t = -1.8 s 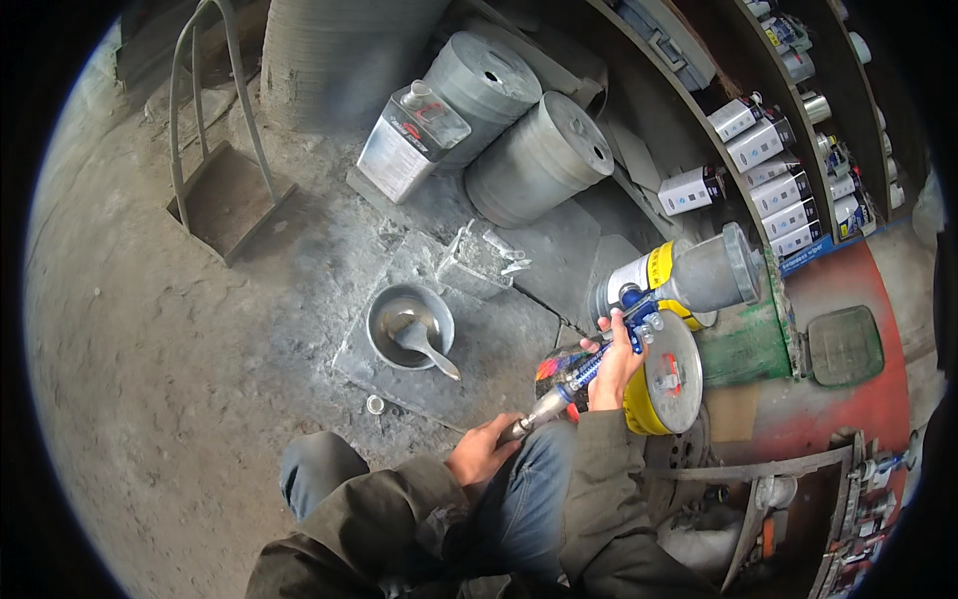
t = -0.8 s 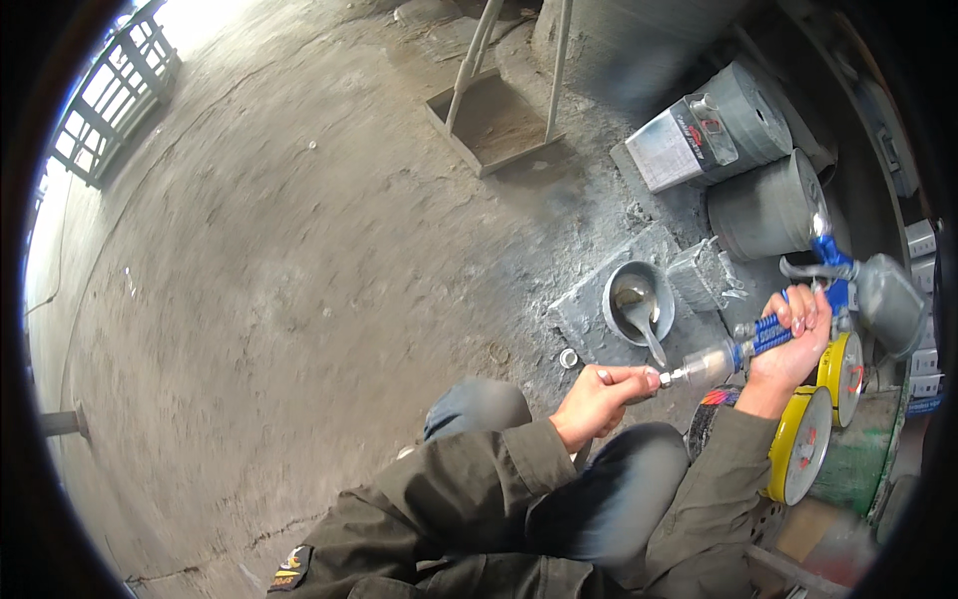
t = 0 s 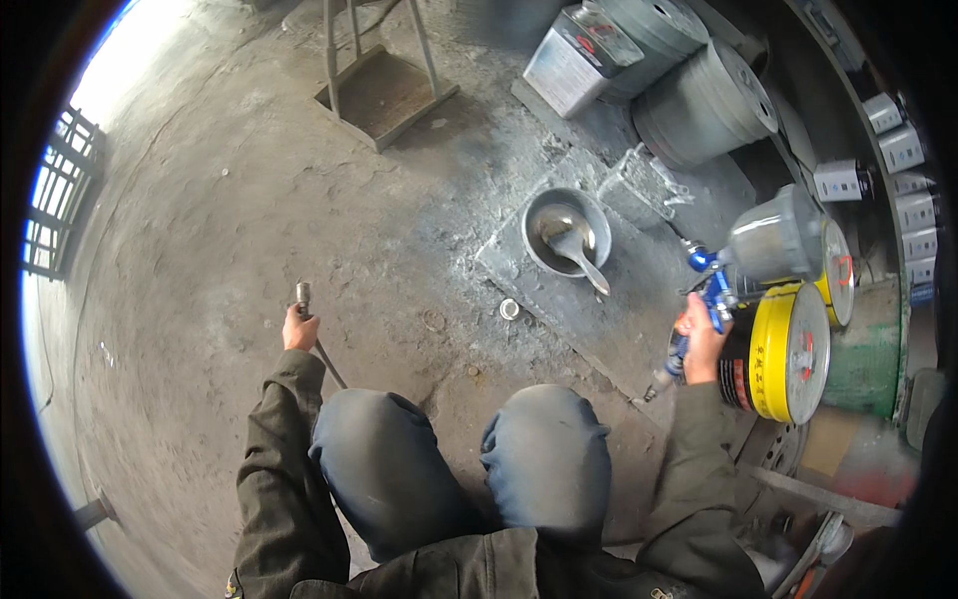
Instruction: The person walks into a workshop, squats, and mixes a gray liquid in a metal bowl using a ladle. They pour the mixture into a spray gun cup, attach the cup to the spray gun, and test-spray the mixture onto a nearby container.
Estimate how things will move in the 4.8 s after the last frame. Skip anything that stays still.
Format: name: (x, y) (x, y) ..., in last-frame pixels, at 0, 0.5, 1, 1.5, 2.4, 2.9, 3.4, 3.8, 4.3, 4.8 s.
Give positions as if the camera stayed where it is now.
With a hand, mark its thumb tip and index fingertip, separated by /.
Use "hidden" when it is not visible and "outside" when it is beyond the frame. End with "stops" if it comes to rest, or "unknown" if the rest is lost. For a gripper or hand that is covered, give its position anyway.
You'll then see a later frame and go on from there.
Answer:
blue spray gun with gray cup: (716, 282) (681, 323) (671, 327) (651, 321) (612, 329) (636, 320) (676, 299) (695, 273) (668, 309) (647, 321)
round gray cup lid: (805, 232) (755, 271) (736, 274) (701, 262) (605, 269) (556, 195) (511, 197) (509, 193) (502, 187) (475, 174)
gray paintbrush: (578, 255) (578, 255) (571, 241) (518, 228) (525, 232) stops
left hand: (322, 314)/(307, 306) (509, 275)/(510, 256) (589, 272)/(593, 263) (489, 211)/(479, 190) (606, 307)/(613, 242) (586, 200)/(538, 170) (539, 196)/(498, 179) (537, 189)/(495, 172) (503, 168)/(496, 171) (441, 158)/(472, 162)
right hand: (691, 294)/(696, 305) (653, 330)/(657, 339) (648, 346)/(651, 350) (630, 343)/(633, 347) (611, 362)/(618, 327) (626, 350)/(644, 319) (673, 336)/(685, 302) (700, 319)/(702, 275) (645, 337)/(668, 315) (632, 350)/(652, 329)

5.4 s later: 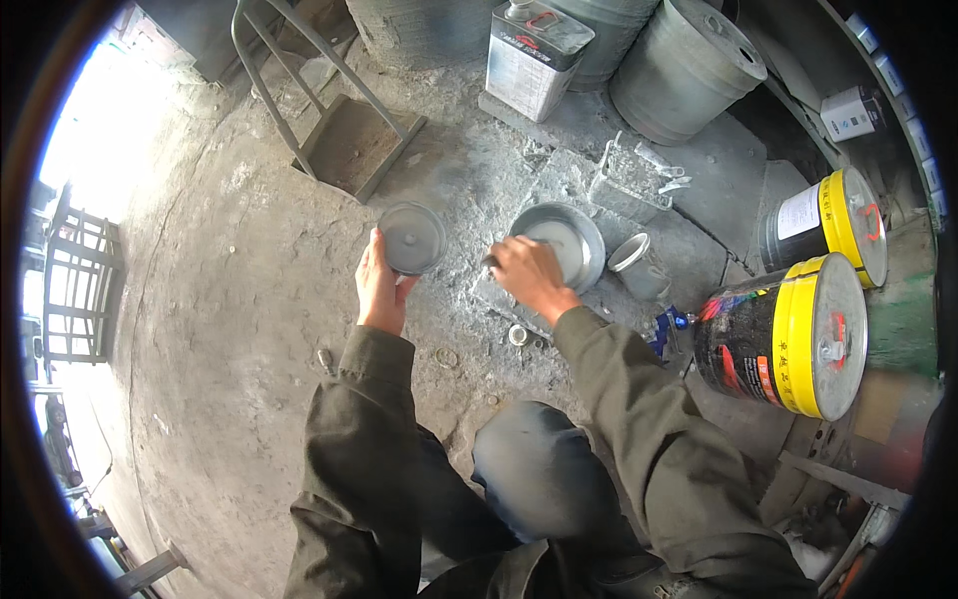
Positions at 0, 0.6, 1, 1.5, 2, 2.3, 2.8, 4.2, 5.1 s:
round gray cup lid: (409, 240) (521, 233) (531, 247) (536, 236) (536, 232) (548, 236) (545, 243) (533, 237) (529, 234)
gray paintbrush: (506, 259) (570, 263) (574, 281) (558, 282) (563, 276) (573, 266) (583, 268) (566, 270) (559, 274)
left hand: (381, 230)/(398, 229) (512, 224)/(503, 213) (514, 258)/(516, 230) (524, 244)/(528, 214) (522, 242)/(528, 212) (541, 251)/(551, 213) (540, 261)/(541, 207) (522, 254)/(528, 211) (523, 243)/(523, 215)
right hand: (497, 260)/(502, 247) (573, 265)/(579, 256) (572, 277)/(572, 275) (572, 285)/(574, 275) (574, 279)/(579, 269) (582, 272)/(587, 261) (582, 266)/(587, 261) (579, 279)/(582, 268) (571, 285)/(575, 273)

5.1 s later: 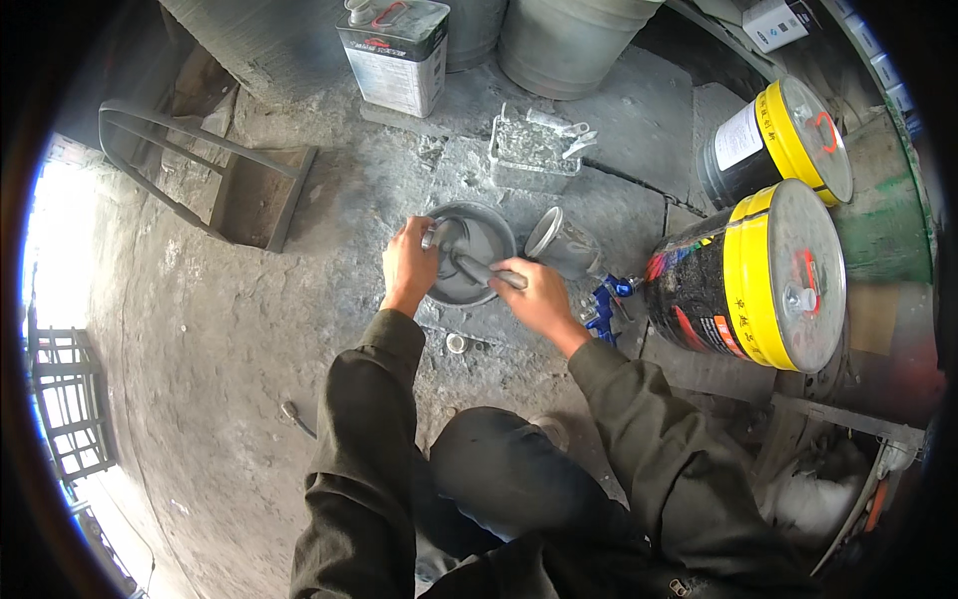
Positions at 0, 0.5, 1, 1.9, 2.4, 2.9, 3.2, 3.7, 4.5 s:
round gray cup lid: (443, 237) (446, 239) (448, 252) (446, 245) (459, 255) (464, 252) (465, 257) (456, 246) (441, 250)
gray paintbrush: (484, 271) (481, 268) (483, 264) (488, 270) (495, 251) (515, 256) (501, 247) (515, 245) (490, 274)
left hand: (438, 248)/(432, 218) (436, 249)/(429, 214) (434, 259)/(430, 215) (433, 256)/(430, 224) (432, 265)/(438, 228) (440, 267)/(444, 228) (441, 269)/(443, 231) (432, 254)/(433, 225) (432, 266)/(419, 234)
right hand: (493, 283)/(496, 268) (496, 279)/(497, 267) (493, 281)/(495, 265) (497, 275)/(499, 264) (501, 264)/(500, 251) (515, 256)/(518, 250) (508, 252)/(509, 250) (536, 242)/(533, 244) (503, 263)/(501, 268)

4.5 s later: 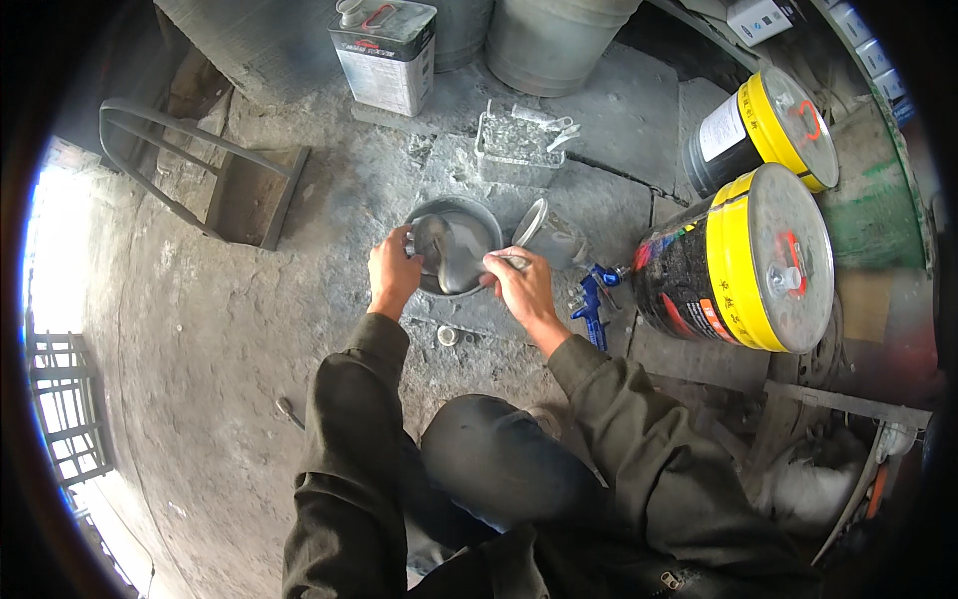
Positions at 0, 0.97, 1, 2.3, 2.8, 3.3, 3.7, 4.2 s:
gray paintbrush: (477, 265) (478, 253) (475, 254) (470, 238) (483, 228) (488, 252) (477, 257) (477, 254)
left hand: (422, 260)/(409, 229) (421, 259)/(417, 225) (421, 258)/(417, 223) (416, 260)/(419, 218) (412, 256)/(422, 232) (414, 257)/(424, 242) (435, 272)/(427, 235) (437, 261)/(431, 215)
right hand: (489, 254)/(488, 259) (481, 259)/(488, 254) (480, 260)/(486, 255) (492, 234)/(488, 236) (502, 219)/(500, 226) (492, 251)/(498, 251) (479, 262)/(483, 262) (477, 260)/(482, 255)

